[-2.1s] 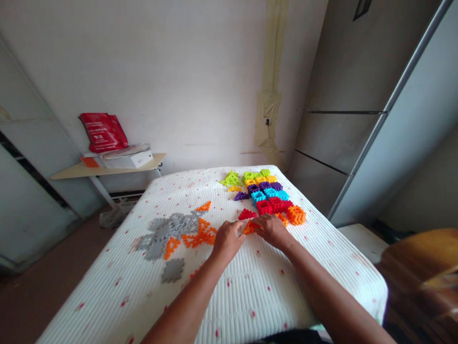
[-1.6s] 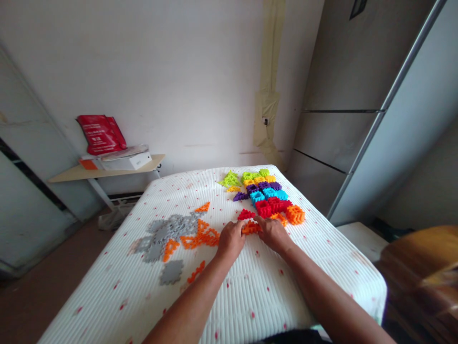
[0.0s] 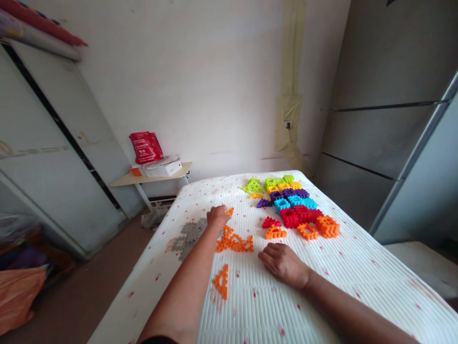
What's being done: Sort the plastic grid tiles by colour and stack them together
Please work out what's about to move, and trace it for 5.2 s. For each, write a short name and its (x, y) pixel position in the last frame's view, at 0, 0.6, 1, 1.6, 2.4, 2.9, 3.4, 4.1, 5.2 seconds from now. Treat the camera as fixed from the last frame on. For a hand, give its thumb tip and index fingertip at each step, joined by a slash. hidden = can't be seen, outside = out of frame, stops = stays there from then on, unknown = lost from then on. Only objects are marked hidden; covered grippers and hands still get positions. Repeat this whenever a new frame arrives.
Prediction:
orange triangular grid tile: (230, 212) (228, 212) (253, 235) (270, 227) (275, 231) stops
left hand: (227, 216)/(227, 210) (225, 214)/(227, 210) (250, 239)/(242, 221) (258, 243)/(259, 230) (265, 257)/(269, 235) (264, 258)/(268, 234) (245, 240)/(250, 226) (228, 238)/(229, 238) (231, 230)/(231, 217)
right hand: (263, 259)/(267, 267) (263, 260)/(267, 267) (269, 246)/(264, 239) (281, 232)/(278, 231) (286, 232)/(281, 231) (287, 232)/(281, 232) (287, 229)/(283, 227) (287, 229)/(283, 230) (282, 234)/(278, 238)

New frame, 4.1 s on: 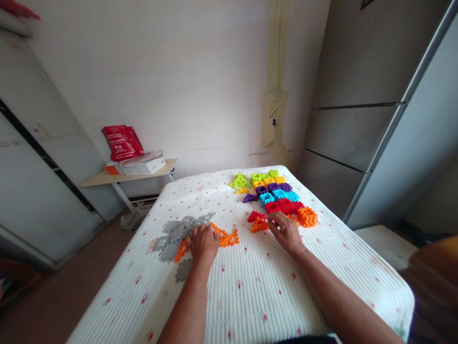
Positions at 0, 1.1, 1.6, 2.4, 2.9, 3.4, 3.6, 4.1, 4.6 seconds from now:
orange triangular grid tile: (214, 228) (219, 226) (222, 229) (241, 227) (257, 220) (260, 222) stops
left hand: (213, 234)/(215, 234) (216, 226)/(216, 213) (219, 228)/(225, 217) (233, 228)/(227, 231) (251, 229)/(253, 226) (250, 228)/(254, 226) (250, 227)/(254, 226) (233, 226)/(239, 221) (226, 246)/(229, 234)
right hand: (271, 221)/(267, 222) (265, 227)/(261, 231) (264, 229)/(261, 232) (254, 241)/(251, 233) (268, 222)/(265, 221) (269, 223)/(265, 221) stops

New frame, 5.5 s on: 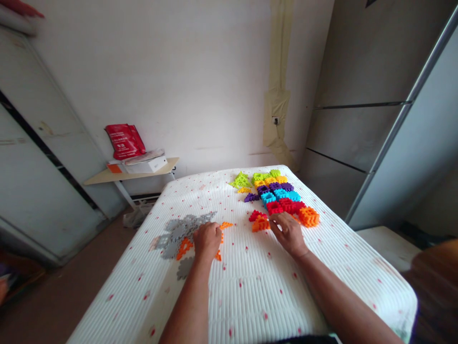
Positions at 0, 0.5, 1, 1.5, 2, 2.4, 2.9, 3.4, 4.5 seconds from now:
orange triangular grid tile: (225, 226) (243, 223) (260, 219) stops
orange square grid tile: (223, 237) (223, 237) (223, 237) (223, 237) (223, 237) (223, 237) (223, 237) (220, 237) (247, 228)
left hand: (216, 229)/(220, 230) (234, 225)/(236, 220) (249, 231)/(254, 219) (249, 237)/(256, 222) (248, 237)/(255, 222) (248, 238)/(255, 222) (247, 238)/(254, 222) (219, 238)/(219, 234) (240, 224)/(241, 231)
right hand: (272, 221)/(269, 223) (260, 232)/(255, 226) (271, 219)/(268, 220) (270, 220)/(267, 223) (270, 220)/(267, 224) (270, 220)/(267, 224) (270, 222)/(266, 219) (273, 220)/(269, 219) (251, 242)/(251, 229)

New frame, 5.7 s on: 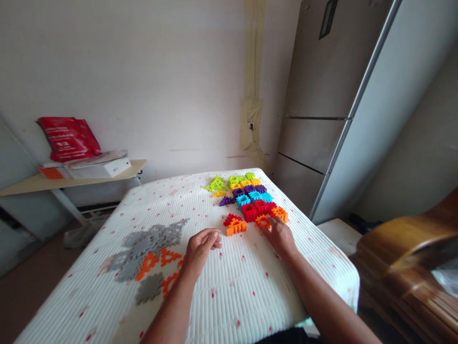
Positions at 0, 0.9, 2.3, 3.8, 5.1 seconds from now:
orange triangular grid tile: (168, 256) (165, 257) (215, 237) (233, 223) (235, 225)
orange triangular grid tile: (182, 263) (182, 263) (182, 263) (182, 263) (196, 245)
left hand: (218, 232)/(220, 233) (161, 256)/(175, 245) (209, 237)/(212, 235) (226, 231)/(229, 229) (197, 244)/(198, 239)
right hand: (265, 225)/(264, 221) (261, 228)/(258, 225) (222, 239)/(223, 241) (245, 224)/(242, 225) (245, 226)/(240, 227)

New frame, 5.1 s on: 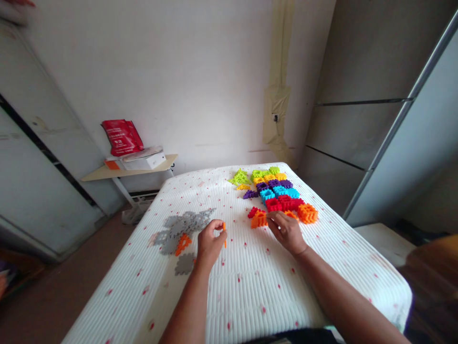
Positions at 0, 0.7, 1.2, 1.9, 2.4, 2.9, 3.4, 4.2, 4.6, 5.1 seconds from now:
orange triangular grid tile: (224, 232) (245, 223) (260, 218) (261, 218) (261, 218) (261, 218) (261, 218) (261, 218) (261, 218) hidden
orange triangular grid tile: (182, 244) (182, 244) (182, 244) (182, 244) (182, 244) (186, 241) (199, 235) (217, 236) (216, 231) (254, 216)
left hand: (224, 232)/(225, 227) (243, 228)/(238, 226) (250, 219)/(255, 216) (250, 222)/(254, 218) (242, 224)/(245, 218) (186, 245)/(187, 245) (197, 239)/(200, 232) (207, 240)/(218, 233) (208, 240)/(214, 236) (241, 223)/(249, 219)
right hand: (270, 220)/(265, 220) (254, 234)/(251, 230) (271, 214)/(267, 215) (271, 217)/(267, 217) (274, 213)/(271, 211) (276, 215)/(271, 213) (277, 214)/(272, 213) (276, 215)/(271, 214) (279, 213)/(274, 214) (267, 220)/(262, 213)

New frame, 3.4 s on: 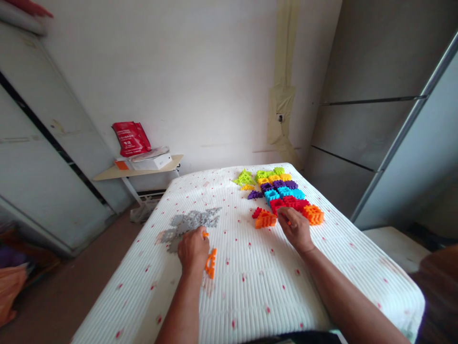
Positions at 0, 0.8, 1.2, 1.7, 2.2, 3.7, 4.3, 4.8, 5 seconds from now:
orange triangular grid tile: (205, 234) (222, 235) (221, 231) (259, 216) (266, 217) stops
orange triangular grid tile: (211, 264) (211, 264) (211, 264) (211, 264) (211, 264) (211, 264) (211, 264) (218, 260) (234, 248)
left hand: (202, 238)/(205, 231) (213, 239)/(223, 233) (213, 239)/(219, 235) (246, 223)/(254, 219) (255, 218)/(260, 213) (254, 221)/(259, 216) (217, 243)/(223, 242) (213, 267)/(229, 254) (225, 254)/(239, 245)
right hand: (282, 214)/(277, 214) (281, 215)/(276, 215) (284, 214)/(279, 214) (272, 221)/(266, 214) (276, 215)/(272, 214) (274, 217)/(271, 211) (282, 214)/(280, 208) (283, 214)/(280, 209) (275, 224)/(269, 221)

